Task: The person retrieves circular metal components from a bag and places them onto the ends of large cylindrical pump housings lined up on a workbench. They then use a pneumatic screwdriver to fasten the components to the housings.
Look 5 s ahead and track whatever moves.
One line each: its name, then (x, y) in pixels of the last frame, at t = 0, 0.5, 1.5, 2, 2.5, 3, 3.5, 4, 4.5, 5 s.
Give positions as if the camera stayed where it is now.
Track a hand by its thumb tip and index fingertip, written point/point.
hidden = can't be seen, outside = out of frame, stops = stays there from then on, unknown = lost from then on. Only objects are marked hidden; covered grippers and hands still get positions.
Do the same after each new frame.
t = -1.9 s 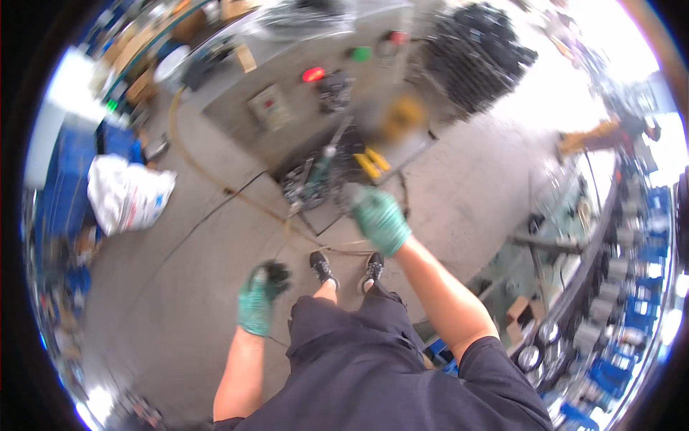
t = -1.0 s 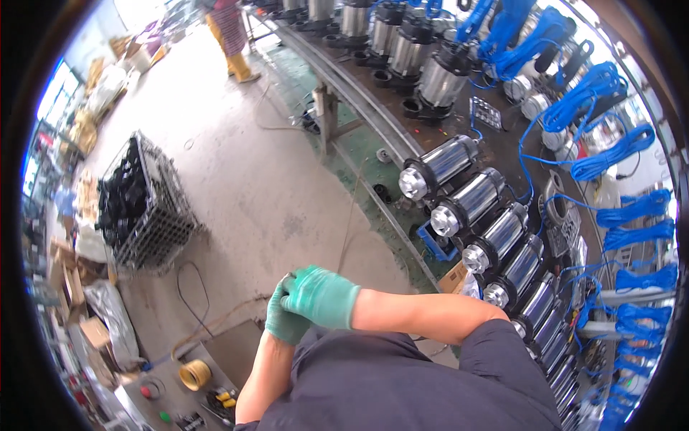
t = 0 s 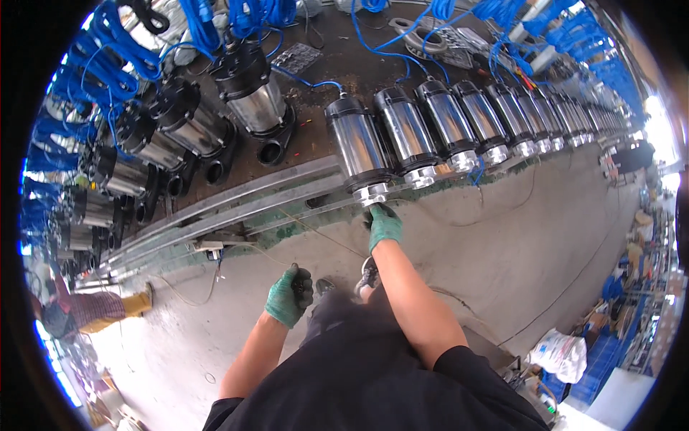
handful of small metal washers: (301, 287) (301, 276) (300, 237) (334, 216) (349, 216) (333, 218) (331, 220) (327, 219) (385, 205) (407, 208)
left hand: (295, 264)/(303, 275) (293, 255)/(302, 265) (300, 211)/(309, 223) (336, 195)/(354, 206) (356, 196)/(371, 206) (337, 195)/(355, 200) (331, 194)/(349, 202) (329, 195)/(347, 204) (385, 180)/(405, 190) (413, 187)/(422, 198)
right hand: (372, 203)/(374, 201) (369, 198)/(369, 197) (368, 201)/(369, 198) (371, 213)/(375, 207) (393, 217)/(394, 212) (418, 185)/(417, 183) (413, 183)/(413, 182) (412, 182)/(410, 180) (413, 205)/(417, 193) (458, 188)/(459, 184)

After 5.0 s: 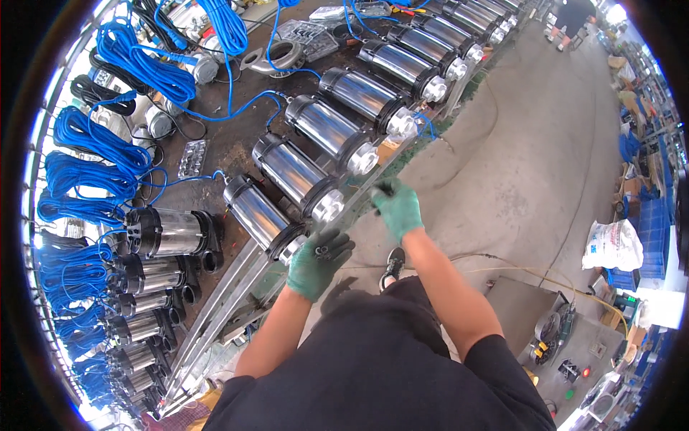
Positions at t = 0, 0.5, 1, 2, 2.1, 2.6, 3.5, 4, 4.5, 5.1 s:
handful of small metal washers: (322, 252) (308, 274) (300, 260) (343, 210) (339, 207) (344, 198) (345, 190) (391, 152) (423, 143) (400, 124)
left hand: (313, 232)/(335, 231) (296, 252)/(316, 250) (292, 236)/(312, 234) (337, 188)/(358, 188) (335, 184)/(357, 185) (337, 172)/(359, 172) (337, 167)/(357, 167) (380, 132)/(405, 132) (416, 121)/(432, 123) (393, 105)/(410, 108)
right hand: (370, 193)/(371, 187) (364, 165)/(366, 163) (365, 164)/(365, 162) (369, 184)/(367, 177) (399, 153)/(397, 153) (398, 138)/(398, 137) (397, 134)/(396, 134) (406, 154)/(402, 142) (438, 136)/(433, 128) (431, 106)/(429, 107)

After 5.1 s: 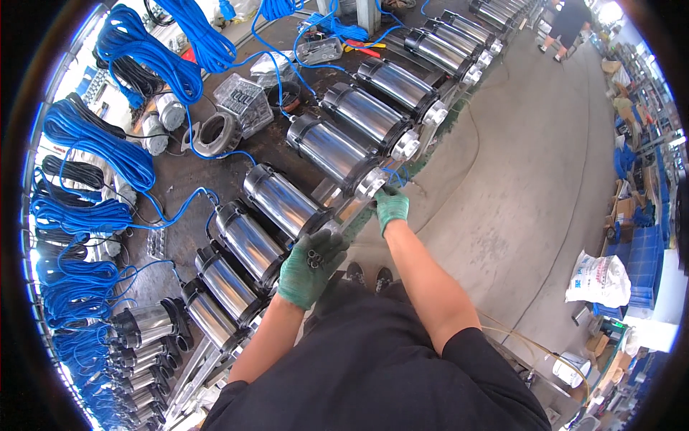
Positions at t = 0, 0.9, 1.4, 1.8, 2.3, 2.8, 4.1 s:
handful of small metal washers: (313, 259) (304, 254) (316, 245) (347, 226) (368, 214) (355, 212) (358, 203)
left hand: (305, 234)/(327, 232) (297, 233)/(317, 232) (307, 221)/(332, 217) (336, 206)/(362, 203) (360, 193)/(379, 192) (345, 191)/(364, 190) (347, 182)/(369, 181)
right hand: (377, 186)/(376, 185) (377, 187)/(376, 186) (386, 190)/(385, 189) (355, 236)/(353, 223) (419, 167)/(419, 167) (401, 154)/(399, 154) (400, 157)/(399, 158)

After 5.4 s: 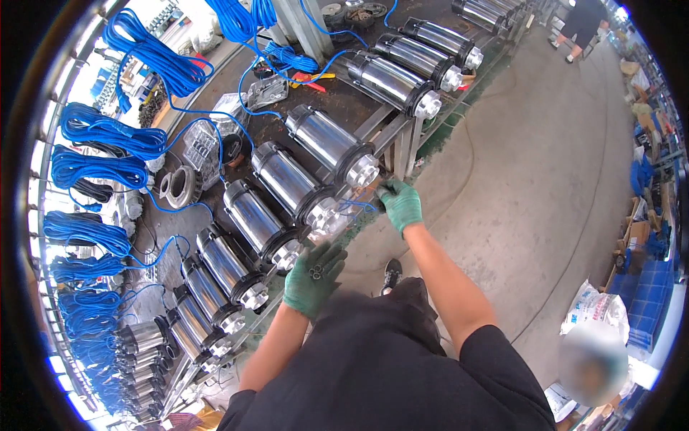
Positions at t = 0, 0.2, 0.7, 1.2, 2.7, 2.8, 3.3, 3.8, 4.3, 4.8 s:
handful of small metal washers: (315, 273) (307, 278) (288, 271) (275, 267) (410, 166) (408, 166) (381, 161) (372, 158) (382, 145) (407, 136)
left hand: (305, 247)/(327, 241) (297, 252)/(319, 247) (276, 245)/(298, 243) (265, 242)/(287, 238) (395, 145)/(415, 149) (395, 142)/(413, 148) (370, 139)/(386, 141) (361, 135)/(380, 136) (364, 124)/(389, 122) (396, 116)/(419, 116)
right hand: (377, 190)/(377, 188) (373, 178)/(374, 176) (367, 174)/(366, 170) (371, 175)/(373, 173) (442, 123)/(439, 126) (437, 120)/(434, 121) (427, 119)/(426, 120) (429, 123)/(428, 121) (435, 122)/(432, 122) (422, 137)/(421, 133)

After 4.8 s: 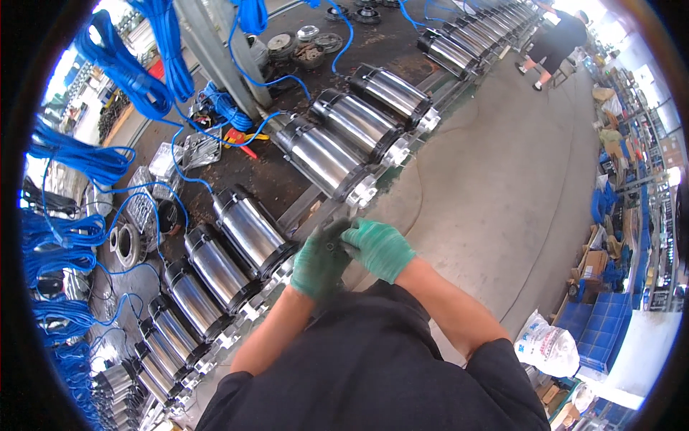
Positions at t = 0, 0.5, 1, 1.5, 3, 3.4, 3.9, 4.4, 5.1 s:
handful of small metal washers: (329, 247) (341, 235) (338, 233) (338, 234) hidden hidden hidden hidden hidden
left hand: (319, 225)/(346, 218) (326, 210)/(351, 201) (322, 210)/(347, 200) (322, 214)/(345, 200) (367, 190)/(375, 207) (343, 198)/(356, 212) (336, 203)/(349, 217) (337, 206)/(349, 217) (342, 359)/(342, 349)
right hand: (346, 247)/(346, 239) (395, 159)/(395, 158) (390, 163)/(389, 160) (387, 165)/(388, 161) (434, 133)/(431, 136) (424, 128)/(421, 130) (418, 133)/(417, 131) (417, 132)/(417, 129) (421, 208)/(422, 209)

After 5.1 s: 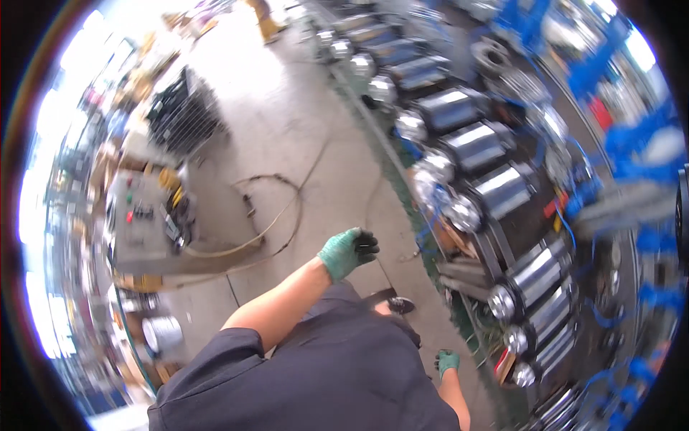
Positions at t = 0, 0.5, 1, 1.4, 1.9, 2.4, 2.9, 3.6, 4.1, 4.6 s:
pneumatic screwdriver: (174, 231) (174, 231) (174, 231) (174, 231) (174, 231) (182, 226) (182, 207) (195, 187) (192, 184) (179, 208)
left hand: (359, 229)/(370, 235) (225, 252)/(232, 250) (180, 220)/(189, 213) (192, 248)/(190, 243) (192, 214)/(188, 212) (187, 224)/(186, 232) (187, 202)/(191, 205) (176, 214)/(178, 217) (187, 245)/(188, 243) (157, 228)/(165, 227)
right hand: (440, 348)/(438, 349) (429, 258)/(429, 259) (404, 227)/(409, 228) (314, 160)/(321, 160) (266, 174)/(269, 176) (207, 231)/(212, 231) (189, 213)/(193, 210) (201, 197)/(203, 195) (196, 191)/(199, 190) (183, 210)/(187, 206)

